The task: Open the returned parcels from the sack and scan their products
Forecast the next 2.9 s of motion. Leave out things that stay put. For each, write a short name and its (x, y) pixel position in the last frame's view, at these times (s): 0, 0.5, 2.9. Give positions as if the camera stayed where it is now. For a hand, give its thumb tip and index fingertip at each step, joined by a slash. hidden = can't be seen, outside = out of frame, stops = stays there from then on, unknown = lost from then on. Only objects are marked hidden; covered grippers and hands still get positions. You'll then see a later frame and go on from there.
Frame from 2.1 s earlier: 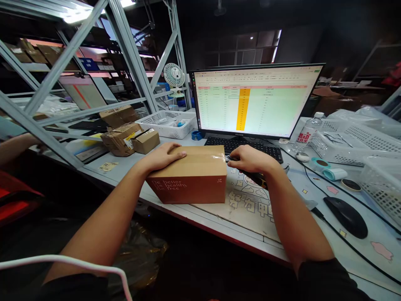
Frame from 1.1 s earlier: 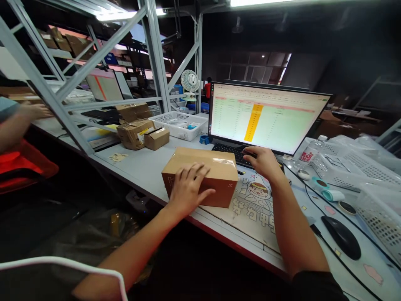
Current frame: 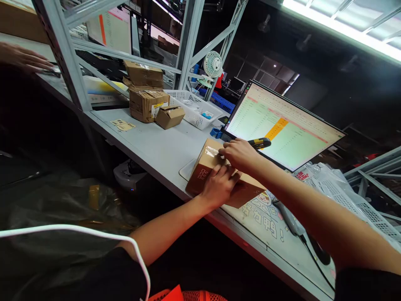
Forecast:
brown cardboard parcel with printed lettering: (224, 176) (226, 174) (216, 171)
black and yellow utility knife: (257, 144) (313, 203) hidden
left hand: (244, 184)/(239, 174) (240, 185)/(237, 172) (212, 199)/(224, 187)
right hand: (226, 155)/(225, 158) (274, 192)/(270, 191) (255, 143)/(251, 143)

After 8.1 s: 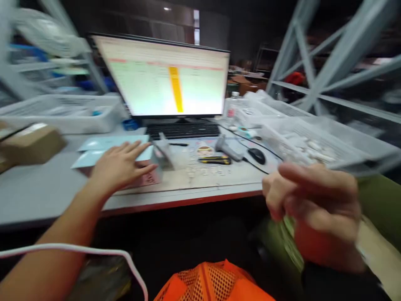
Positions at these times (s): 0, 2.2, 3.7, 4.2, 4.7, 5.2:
light blue product box: (116, 165) (118, 170) (174, 196) (93, 202) stops
light blue product box: (113, 143) (113, 143) (113, 143) (113, 143) (113, 143) (90, 127)
grey handheld barcode scanner: (229, 149) (229, 149) (215, 166) (214, 153) (212, 150) (214, 146)
left hand: (149, 165)/(142, 146) (121, 196)/(91, 157) (166, 203)/(166, 191) (116, 217)/(110, 200) (77, 162)/(58, 145) (63, 112)/(59, 114)
right hand: (260, 185)/(243, 159) (219, 159)/(210, 146) (227, 177)/(231, 172) (219, 161)/(226, 160) (218, 159)/(226, 159) (219, 154)/(230, 156)

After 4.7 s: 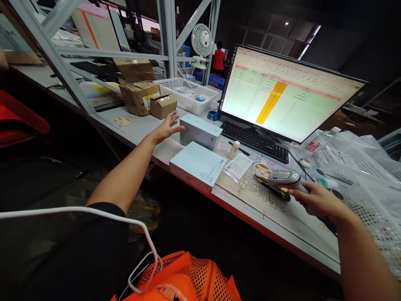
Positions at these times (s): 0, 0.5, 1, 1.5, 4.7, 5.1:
light blue product box: (200, 132) (208, 112) (213, 137) (209, 147) hidden hidden
grey handheld barcode scanner: (288, 180) (295, 179) (299, 175) (270, 147) (283, 174) (286, 163)
left hand: (186, 130)/(180, 114) (203, 98)/(195, 96) (211, 116)/(202, 123) (213, 122)/(201, 131) unknown
right hand: (286, 191)/(291, 196) (291, 188)/(300, 196) (295, 188)/(301, 191) (268, 159)/(278, 164) (282, 182)/(288, 176) (284, 171)/(287, 175)

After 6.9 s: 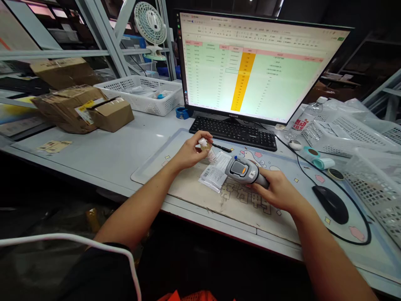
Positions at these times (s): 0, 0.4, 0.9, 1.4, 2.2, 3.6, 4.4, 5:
grey handheld barcode scanner: (246, 171) (247, 169) (216, 169) (254, 160) (272, 170) (272, 170) (272, 170) (268, 168)
black computer mouse: (330, 204) (330, 204) (330, 204) (330, 204) (325, 195) (332, 196) (324, 197) (324, 198)
left hand: (211, 151)/(211, 140) (203, 149)/(206, 136) (197, 135)/(195, 139) (193, 131)/(193, 136) (195, 133)/(194, 137) (269, 136)/(265, 141) (207, 150)/(208, 159) (312, 202)/(300, 188)
right hand: (250, 184)/(252, 183) (249, 181)/(250, 180) (219, 178)/(233, 178) (255, 170)/(261, 170) (317, 193)/(318, 180) (324, 193)/(320, 185) (316, 196)/(315, 188) (317, 195)/(317, 188)

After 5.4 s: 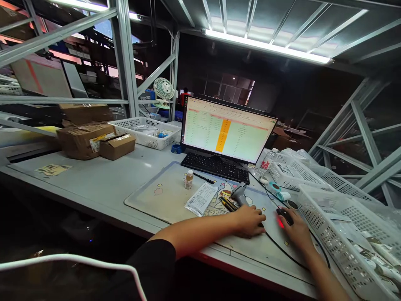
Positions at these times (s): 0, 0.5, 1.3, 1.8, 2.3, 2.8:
small bottle with white cap: (189, 179) (189, 179) (193, 181) (256, 199) hidden hidden
flat white packet: (202, 199) (202, 199) (202, 199) (218, 202) (197, 202) (181, 216)
black computer mouse: (285, 217) (282, 220) (282, 216) (296, 223) stops
left hand: (265, 232)/(263, 220) (233, 207)/(237, 200) (196, 185)/(195, 183) (225, 209)/(227, 190) (194, 225)/(201, 206) (160, 238)/(177, 227)
right hand: (282, 216)/(281, 209) (280, 220)/(280, 212) (275, 212)/(278, 204) (259, 197)/(255, 197) (350, 225)/(329, 221) (308, 217)/(292, 213)

